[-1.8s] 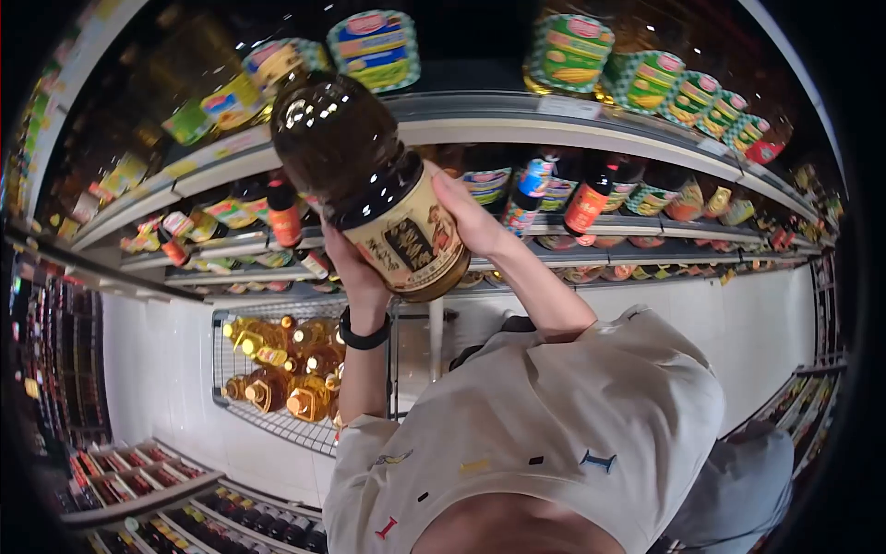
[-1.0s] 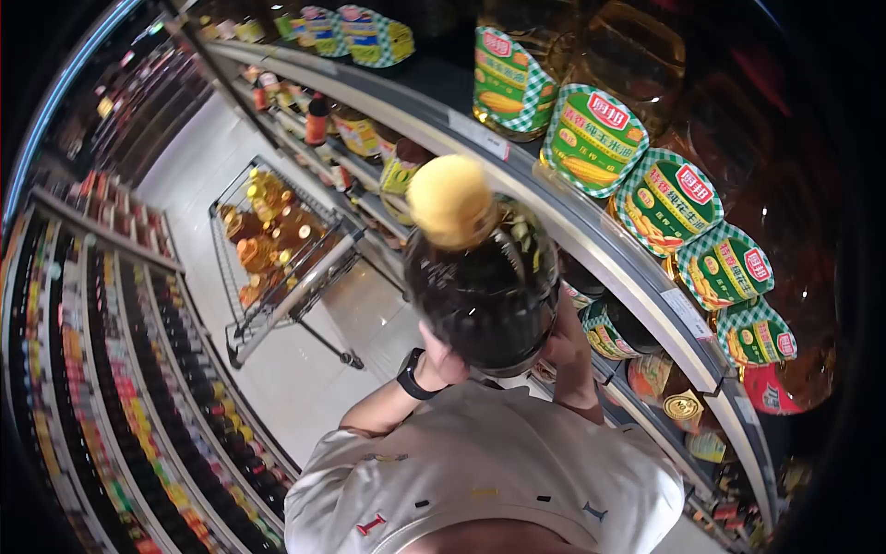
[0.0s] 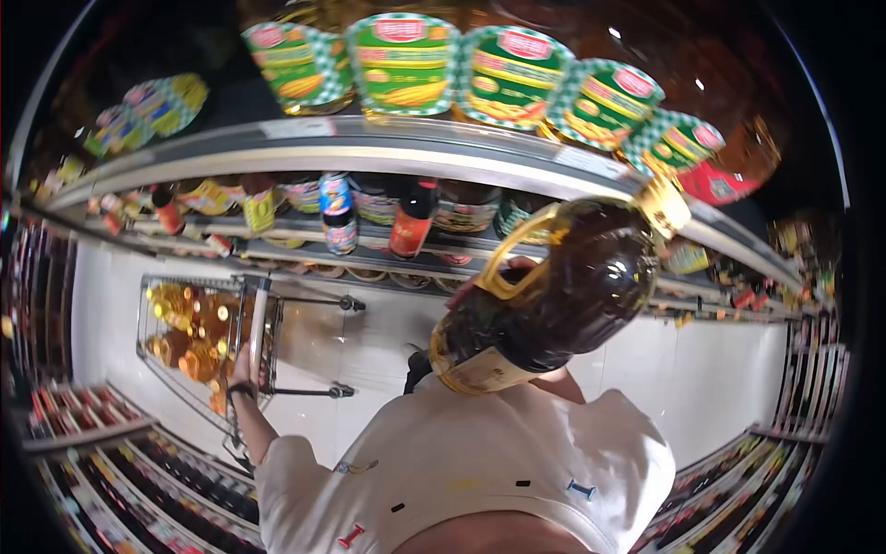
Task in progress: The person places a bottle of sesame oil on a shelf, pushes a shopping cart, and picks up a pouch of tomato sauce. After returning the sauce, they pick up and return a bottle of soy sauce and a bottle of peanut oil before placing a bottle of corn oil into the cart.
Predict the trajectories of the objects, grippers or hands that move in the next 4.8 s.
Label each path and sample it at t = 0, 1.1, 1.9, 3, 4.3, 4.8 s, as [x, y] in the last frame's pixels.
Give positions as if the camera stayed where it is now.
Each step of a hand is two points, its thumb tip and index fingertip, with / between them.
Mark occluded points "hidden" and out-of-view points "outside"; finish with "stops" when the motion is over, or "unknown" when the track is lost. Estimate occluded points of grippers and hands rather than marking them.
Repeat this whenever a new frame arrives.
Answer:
dark oil bottle with beige label: [551, 294] [812, 306] [810, 243] [805, 250] hidden hidden
wire shopping cart: [208, 346] [366, 387] [366, 387] [366, 387] [185, 348] [160, 341]
left hand: [244, 339]/[258, 357] [774, 327]/[802, 281] [796, 258]/[806, 222] [754, 343]/[769, 310] [245, 430]/[257, 435] [205, 416]/[205, 415]
right hand: [616, 526]/[601, 495] [754, 293]/[761, 261] [791, 246]/[809, 228] [689, 329]/[692, 325] [245, 319]/[249, 317] [209, 309]/[210, 308]

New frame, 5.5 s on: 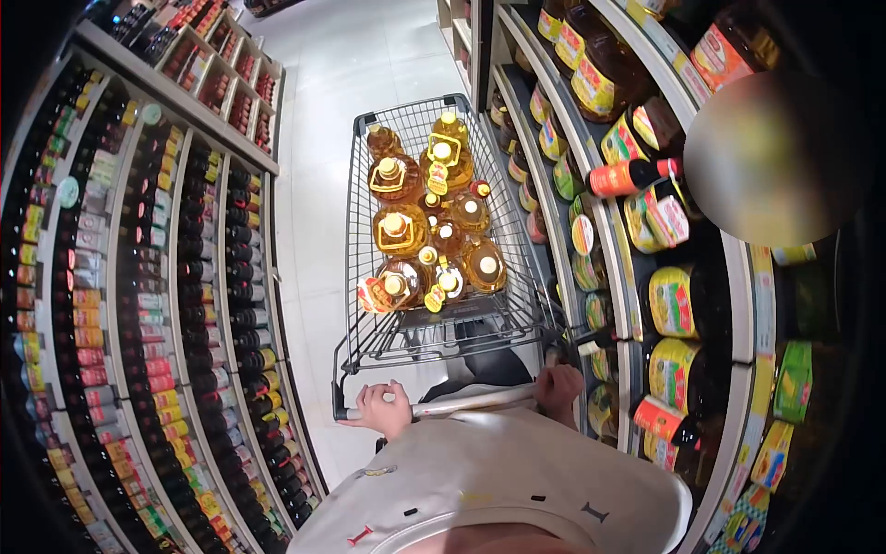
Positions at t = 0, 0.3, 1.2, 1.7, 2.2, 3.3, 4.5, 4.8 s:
wire shopping cart: [436, 249] [425, 184] [426, 109] [415, 102] [404, 143] stops
amber oil bottle with red and yellow label: [382, 143] [382, 143] [379, 64] [365, 27] outside outside [628, 420] [619, 462]
left hand: [393, 384]/[395, 392] [378, 310]/[355, 319] [379, 55]/[371, 54] [363, 18]/[355, 19] unknown
right hand: [549, 369]/[551, 379] [521, 285]/[528, 297] [493, 182]/[495, 183] [481, 156]/[487, 160] [373, 11]/outside [501, 77]/[432, 58] [541, 486]/[637, 437] [550, 517]/[631, 479]

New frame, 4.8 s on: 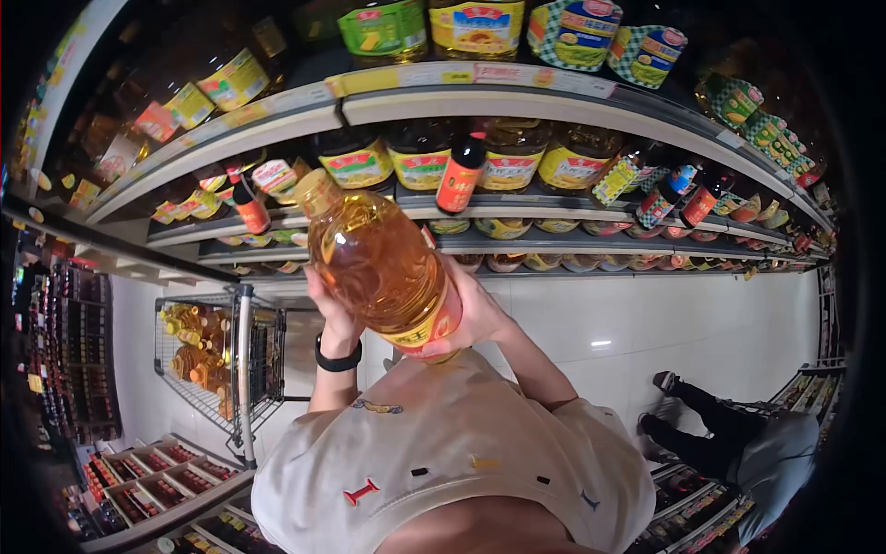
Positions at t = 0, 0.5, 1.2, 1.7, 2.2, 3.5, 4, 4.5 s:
amber oil bottle with red and yellow label: [381, 270] [580, 179] [709, 222] [657, 299] [708, 223] [816, 221] [805, 248] [792, 258]
left hand: [297, 265]/[332, 228] [500, 167]/[501, 140] [711, 222]/[682, 195] [647, 339]/[621, 292] [718, 222]/[693, 199] [820, 254]/[820, 223] [811, 256]/[801, 243] [797, 262]/[792, 252]
right hand: [427, 350]/[421, 248] [629, 257]/[616, 163] [727, 273]/[702, 211] [700, 311]/[643, 289] [723, 278]/[689, 223] [817, 256]/[808, 225] [811, 265]/[800, 244] [799, 275]/[786, 253]

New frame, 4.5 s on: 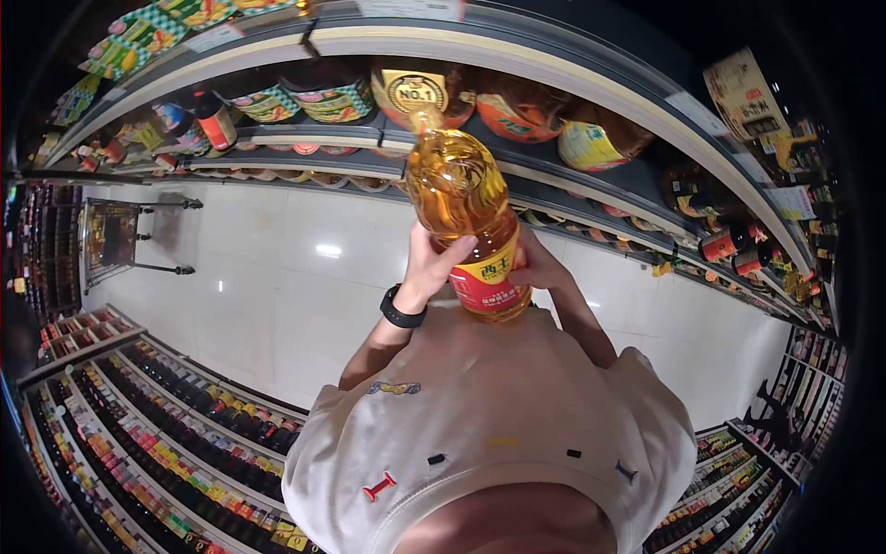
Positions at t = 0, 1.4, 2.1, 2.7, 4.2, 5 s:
amber oil bottle with red and yellow label: [468, 222] [121, 299] [55, 281] [35, 266] [83, 240] [80, 243]
left hand: [472, 238]/[465, 204] [127, 297]/[122, 294] [63, 277]/[59, 279] [48, 260]/[39, 260] [88, 240]/[84, 241] [74, 247]/[71, 255]
right hand: [504, 284]/[486, 207] [147, 301]/[137, 281] [65, 280]/[52, 266] [40, 266]/[33, 260] [85, 243]/[82, 240] [79, 221]/[78, 213]

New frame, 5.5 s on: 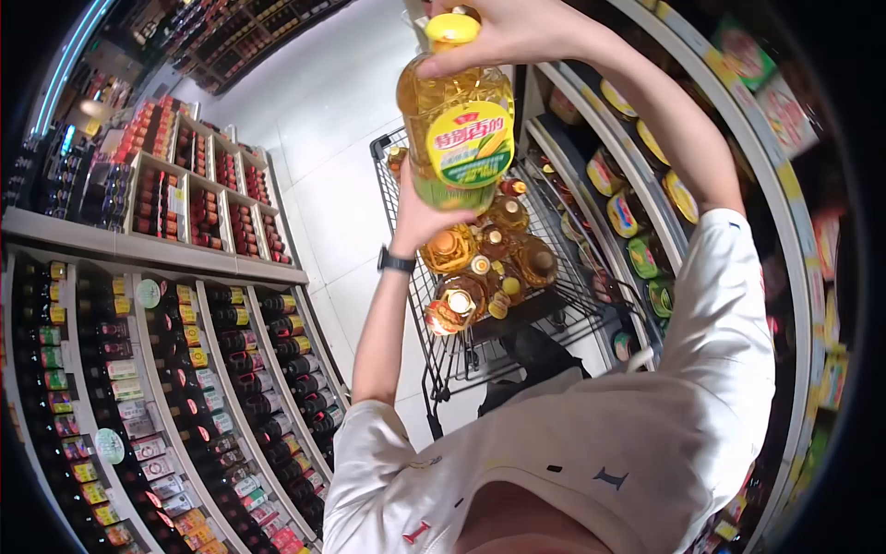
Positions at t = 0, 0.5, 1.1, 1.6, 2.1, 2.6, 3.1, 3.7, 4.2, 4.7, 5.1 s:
corn oil bottle with green label and yellow cap: [457, 122] [556, 294] [719, 280] [747, 224] [728, 202] [733, 226] [673, 387] [650, 420] [661, 424] [658, 409] [656, 402]
left hand: [477, 215]/[428, 152] [568, 377]/[534, 331] [684, 392]/[676, 319] [724, 320]/[717, 251] [713, 293]/[701, 224] [705, 309]/[704, 244] [617, 418]/[645, 374] [604, 453]/[623, 413] [626, 458]/[641, 418] [634, 444]/[642, 417] [641, 414]/[634, 407]
right hand: [441, 77]/[456, 41] [570, 200]/[550, 214] [803, 208]/[769, 193] [808, 163]/[784, 154] [787, 131]/[762, 122] [795, 156]/[773, 153] [747, 372]/[733, 362] [718, 402]/[702, 395] [722, 412]/[708, 406] [725, 385]/[708, 387] [723, 378]/[705, 378]

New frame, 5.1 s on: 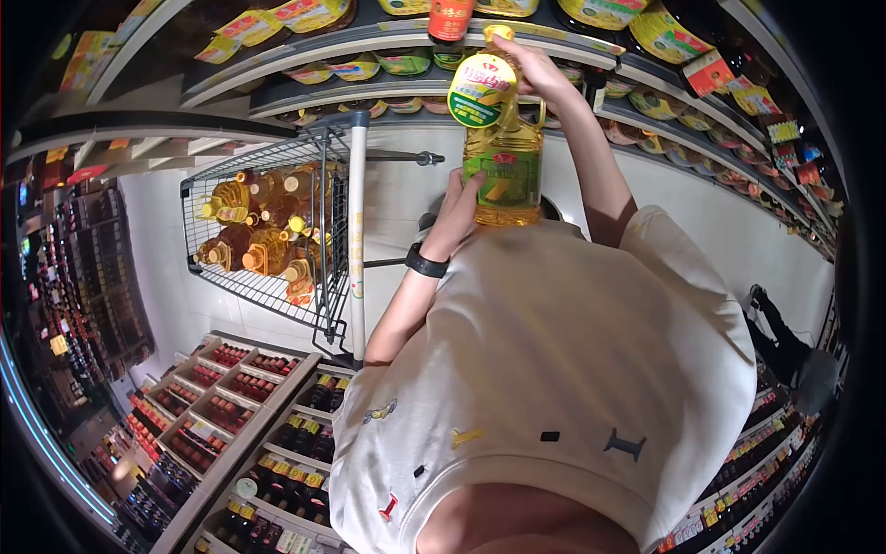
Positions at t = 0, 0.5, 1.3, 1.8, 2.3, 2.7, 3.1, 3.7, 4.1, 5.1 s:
corn oil bottle with green label and yellow cap: [501, 136] [489, 142] [535, 165] [584, 184] [582, 171] [565, 147] [554, 122] [598, 49] hidden hidden
left hand: [478, 172]/[479, 171] [466, 177]/[470, 176] [504, 197]/[490, 174] [548, 203]/[536, 173] [554, 194]/[536, 167] [534, 172]/[524, 159] [481, 123]/[504, 137] [537, 105]/[515, 60] unknown
right hand: [496, 37]/[492, 62] [477, 47]/[476, 62] [595, 87]/[577, 96] [661, 131]/[643, 131] [641, 109]/[627, 114] [602, 74]/[593, 90] [582, 62]/[584, 66] [661, 13]/outside unknown

